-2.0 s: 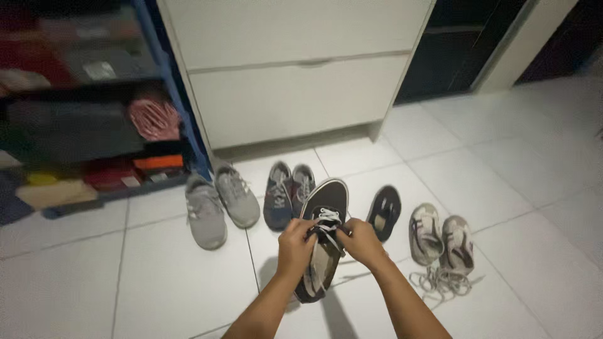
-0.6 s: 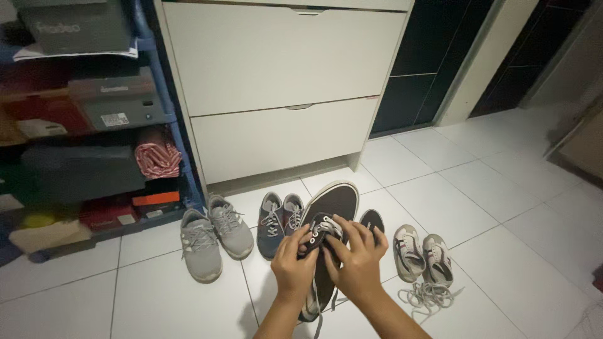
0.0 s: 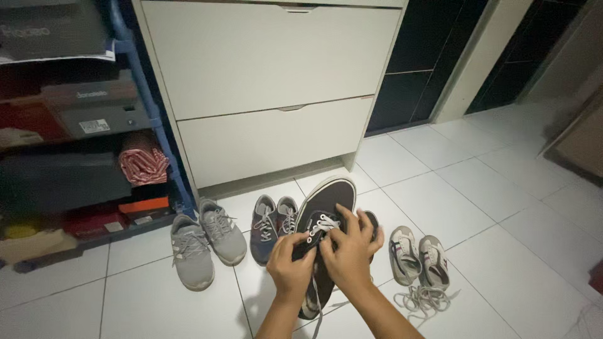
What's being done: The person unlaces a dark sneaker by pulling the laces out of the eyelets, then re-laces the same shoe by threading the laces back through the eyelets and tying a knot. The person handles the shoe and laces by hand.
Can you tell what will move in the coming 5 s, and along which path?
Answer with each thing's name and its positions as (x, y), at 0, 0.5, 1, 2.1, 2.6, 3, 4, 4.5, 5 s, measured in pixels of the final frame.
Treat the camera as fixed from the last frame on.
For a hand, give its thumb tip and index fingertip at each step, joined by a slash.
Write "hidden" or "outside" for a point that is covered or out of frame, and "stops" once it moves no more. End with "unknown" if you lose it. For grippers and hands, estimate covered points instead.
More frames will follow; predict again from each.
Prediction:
white shoelace: (325, 224) (316, 219) (319, 225) (321, 236) (321, 243) (323, 244) (325, 230) (317, 226) (315, 225)
left hand: (311, 245)/(303, 235) (307, 241)/(299, 222) (310, 245)/(306, 235) (314, 248)/(311, 241) (318, 251)/(314, 243) (318, 251)/(311, 234) (315, 246)/(307, 225) (305, 239)/(297, 225) (301, 238)/(297, 226)
right hand: (325, 243)/(328, 240) (327, 251)/(334, 255) (320, 240)/(325, 235) (326, 239)/(327, 234) (329, 240)/(326, 232) (326, 237)/(321, 230) (335, 244)/(335, 233) (316, 246)/(324, 242) (321, 249)/(326, 247)

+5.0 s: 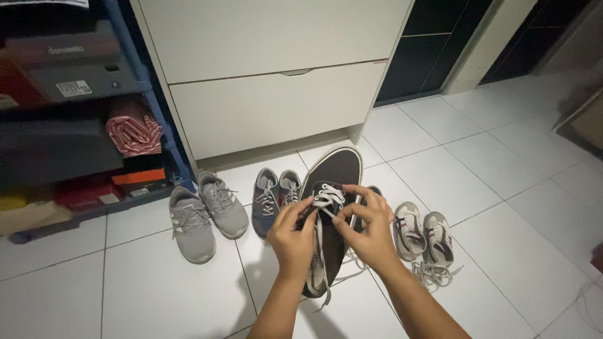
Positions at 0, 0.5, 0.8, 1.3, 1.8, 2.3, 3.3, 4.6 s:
black canvas sneaker: (328, 218) (324, 212) (327, 213) (323, 214) (320, 217) (319, 217) (318, 217) (306, 214)
white shoelace: (328, 199) (326, 197) (331, 196) (329, 198) (324, 202) (323, 201) (322, 196) (308, 198)
left hand: (313, 212)/(309, 199) (309, 210)/(306, 200) (319, 211)/(314, 198) (319, 212)/(317, 206) (312, 216)/(307, 212) (313, 210)/(309, 206) (305, 212)/(303, 202) (292, 212)/(292, 207)
right hand: (335, 224)/(339, 222) (349, 220)/(353, 211) (333, 219)/(348, 188) (341, 218)/(349, 190) (336, 224)/(344, 191) (334, 224)/(346, 189) (330, 216)/(342, 191) (328, 214)/(330, 230)

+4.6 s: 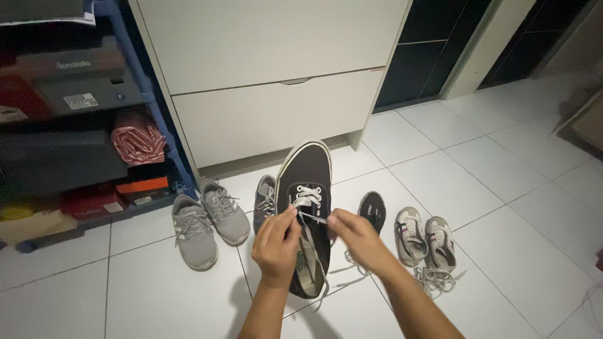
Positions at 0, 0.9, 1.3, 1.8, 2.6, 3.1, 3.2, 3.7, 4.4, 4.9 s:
black canvas sneaker: (306, 218) (302, 215) (310, 222) (312, 222) (309, 226) (308, 227) (308, 226) (308, 236) (299, 219) (307, 222)
right hand: (328, 217)/(330, 233) (382, 178)/(371, 176) (336, 210)/(335, 209) (330, 216)/(329, 214) (319, 226)/(333, 219) (323, 224)/(326, 210) (325, 225)/(320, 210) (327, 220)/(326, 215) (330, 229)/(329, 227) (322, 225)/(325, 217)

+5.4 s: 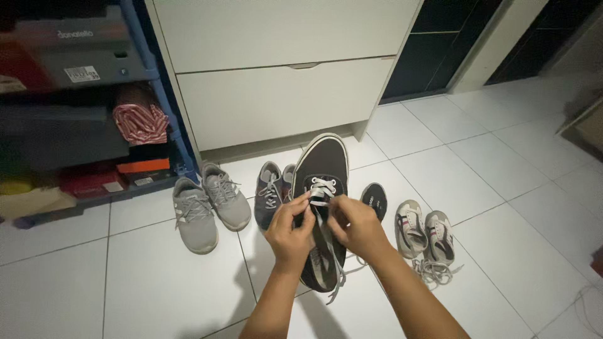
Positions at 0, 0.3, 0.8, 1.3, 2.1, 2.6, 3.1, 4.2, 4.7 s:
black canvas sneaker: (320, 211) (314, 209) (318, 211) (305, 226) (298, 293) (298, 294) (297, 293) (299, 298) (300, 297)
white shoelace: (322, 192) (317, 192) (325, 201) (310, 216) (299, 278) stops
left hand: (309, 206)/(304, 207) (302, 206)/(298, 205) (312, 224)/(316, 217) (296, 233)/(294, 223) (292, 291)/(290, 284) (293, 296)/(291, 284) (293, 289)/(292, 277) (287, 289)/(291, 286) (293, 281)/(293, 279)
right hand: (328, 216)/(333, 207) (344, 196)/(349, 195) (336, 219)/(349, 178) (326, 231)/(332, 215) (314, 288)/(316, 280) (307, 283)/(306, 277) (322, 287)/(322, 298) (318, 286)/(317, 286) (307, 283)/(311, 281)

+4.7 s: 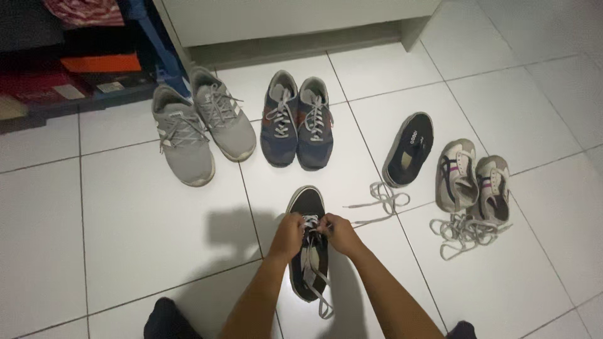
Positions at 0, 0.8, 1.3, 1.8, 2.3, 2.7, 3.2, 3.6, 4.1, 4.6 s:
left hand: (301, 224)/(301, 222) (298, 222)/(298, 220) (298, 217)/(302, 212) (304, 229)/(299, 224) (305, 219)/(304, 211) (304, 227)/(305, 208) (314, 246)/(300, 210) (306, 243)/(292, 209) stops
right hand: (318, 228)/(323, 227) (323, 245)/(325, 232) (321, 243)/(323, 233) (317, 221)/(320, 221) (318, 220)/(317, 219) (314, 210)/(315, 209) (325, 214)/(325, 204) (319, 224)/(320, 216) (321, 220)/(318, 210) (321, 220)/(320, 216)

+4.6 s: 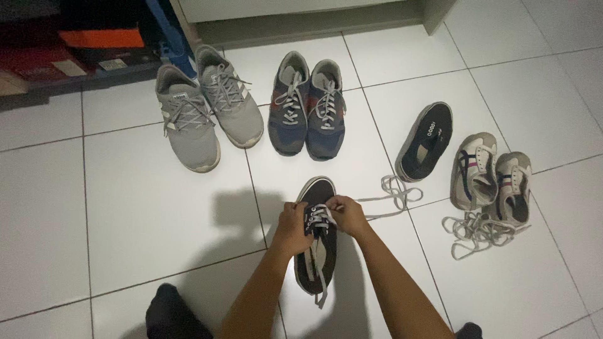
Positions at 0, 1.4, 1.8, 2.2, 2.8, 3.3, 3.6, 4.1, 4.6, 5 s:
right hand: (328, 212)/(328, 208) (330, 216)/(334, 215) (336, 210)/(333, 213) (338, 206)/(334, 211) (347, 204)/(341, 207) (342, 205)/(339, 207) (342, 207)/(340, 211) (328, 215)/(328, 219) (344, 206)/(345, 212) (330, 217)/(331, 214)

